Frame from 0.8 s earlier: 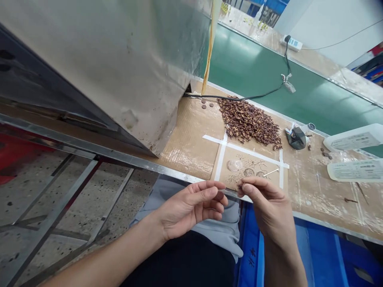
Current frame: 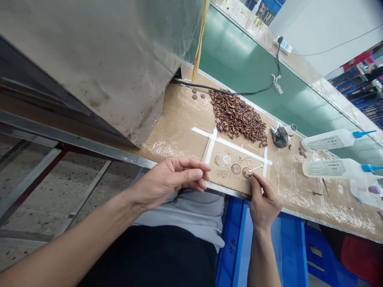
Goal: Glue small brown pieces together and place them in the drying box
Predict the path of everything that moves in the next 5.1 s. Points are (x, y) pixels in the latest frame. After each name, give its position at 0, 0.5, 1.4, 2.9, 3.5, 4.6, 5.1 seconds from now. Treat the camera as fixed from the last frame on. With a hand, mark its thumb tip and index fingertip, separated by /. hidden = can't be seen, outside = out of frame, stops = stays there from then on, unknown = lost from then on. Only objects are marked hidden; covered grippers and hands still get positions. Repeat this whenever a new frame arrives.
small brown and gold figurine: (250, 174) (232, 160) (226, 160) (216, 172) (236, 176) (211, 168) (210, 169)
left hand: (208, 175)/(211, 171) (204, 165)/(208, 161) (204, 165)/(208, 161) (206, 166)/(208, 161) (203, 167)/(207, 160) (206, 170)/(204, 167) (205, 170)/(204, 167)
right hand: (256, 178)/(255, 173) (238, 162)/(236, 158) (232, 160)/(229, 158) (224, 176)/(219, 172) (239, 179)/(240, 176) (216, 168)/(217, 164) (215, 169)/(214, 166)

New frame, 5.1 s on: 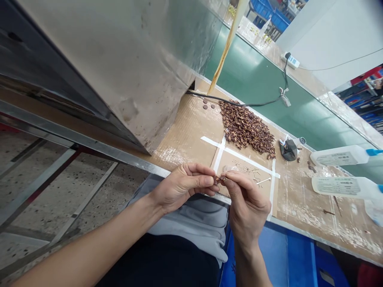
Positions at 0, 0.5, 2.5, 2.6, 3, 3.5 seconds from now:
small brown and gold figurine: (221, 180) (221, 180) (259, 221) (255, 215) hidden hidden
right hand: (226, 180)/(225, 178) (226, 181)/(225, 178) (262, 218)/(260, 220) (254, 211)/(254, 213) (250, 211)/(250, 214) (250, 210)/(251, 213)

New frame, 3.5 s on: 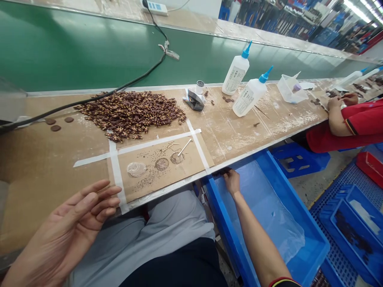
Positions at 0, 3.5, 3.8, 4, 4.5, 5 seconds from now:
small brown and gold figurine: hidden hidden hidden (146, 180) (128, 175) (122, 178)

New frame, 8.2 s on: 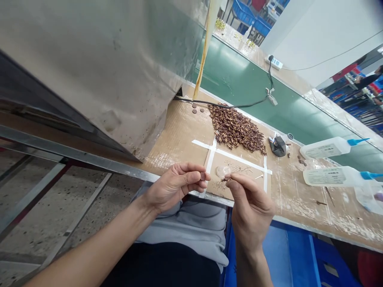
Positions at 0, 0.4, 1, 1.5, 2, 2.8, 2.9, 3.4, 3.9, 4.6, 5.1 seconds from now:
small brown and gold figurine: (226, 179) (223, 179) (216, 176) (213, 175) (212, 174) (212, 175) (212, 175) (240, 182) (286, 198) (286, 198) (269, 217)
small brown round base: hidden (205, 176) (208, 177) (207, 175) (207, 173) (209, 175) (210, 175) (236, 182) (283, 198) (284, 198) (264, 217)
left hand: (203, 177)/(204, 172) (207, 177)/(209, 170) (210, 174)/(211, 175) (210, 172)/(210, 173) (210, 171)/(210, 172) (213, 172)/(211, 175) (214, 172)/(211, 175) (214, 168)/(215, 171) (212, 169)/(214, 173) (215, 169)/(215, 172) (249, 222)/(250, 226)
right hand: (231, 183)/(232, 178) (229, 181)/(230, 175) (222, 178)/(222, 173) (218, 177)/(219, 171) (217, 177)/(217, 174) (216, 181)/(215, 176) (216, 181)/(214, 176) (246, 186)/(247, 182) (293, 200)/(289, 198) (291, 199)/(287, 197) (271, 219)/(272, 214)

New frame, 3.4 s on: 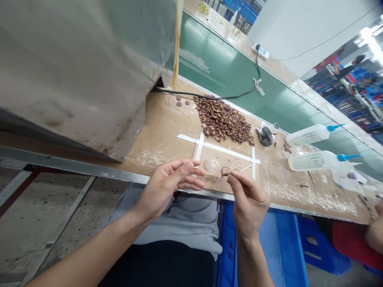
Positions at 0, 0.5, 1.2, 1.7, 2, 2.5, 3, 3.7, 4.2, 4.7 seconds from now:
small brown and gold figurine: (227, 175) (272, 186) (273, 185) (256, 205) (249, 212) (249, 213) (248, 212) (254, 208) (247, 208) (248, 210)
small brown round base: (224, 175) (270, 185) (271, 186) (251, 206) (245, 213) (246, 215) (245, 212) (250, 208) (244, 208) (243, 207)
left hand: (198, 163)/(202, 165) (197, 164)/(201, 168) (201, 163)/(202, 167) (237, 213)/(238, 216) (237, 217)/(245, 225) (241, 216)/(236, 232) (241, 214)/(236, 232) (241, 205)/(239, 210) (245, 215)/(238, 206) (236, 212)/(247, 201)
right hand: (233, 178)/(234, 174) (279, 187)/(276, 185) (277, 186)/(273, 184) (258, 208)/(259, 203) (251, 212)/(254, 211) (253, 215)/(257, 214) (251, 215)/(259, 213) (254, 209)/(256, 207) (252, 212)/(256, 209) (247, 218)/(257, 212)

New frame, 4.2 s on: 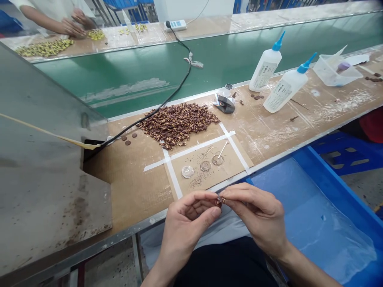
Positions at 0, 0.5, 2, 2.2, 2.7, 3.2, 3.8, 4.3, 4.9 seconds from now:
small brown and gold figurine: (221, 200) (221, 202) (261, 169) hidden hidden hidden hidden hidden hidden
left hand: (221, 207)/(217, 200) (216, 209)/(214, 196) (225, 207)/(218, 193) (225, 206)/(217, 193) (226, 206)/(221, 193) (226, 208)/(221, 195) (222, 211)/(218, 197) (211, 214)/(210, 201) (207, 228)/(210, 210)
right hand: (227, 201)/(222, 200) (227, 208)/(224, 202) (257, 166)/(259, 167) (255, 168)/(258, 168) (255, 167)/(259, 168) (255, 167)/(256, 167) (256, 167)/(258, 169) (256, 167)/(258, 169) (270, 154)/(268, 148)

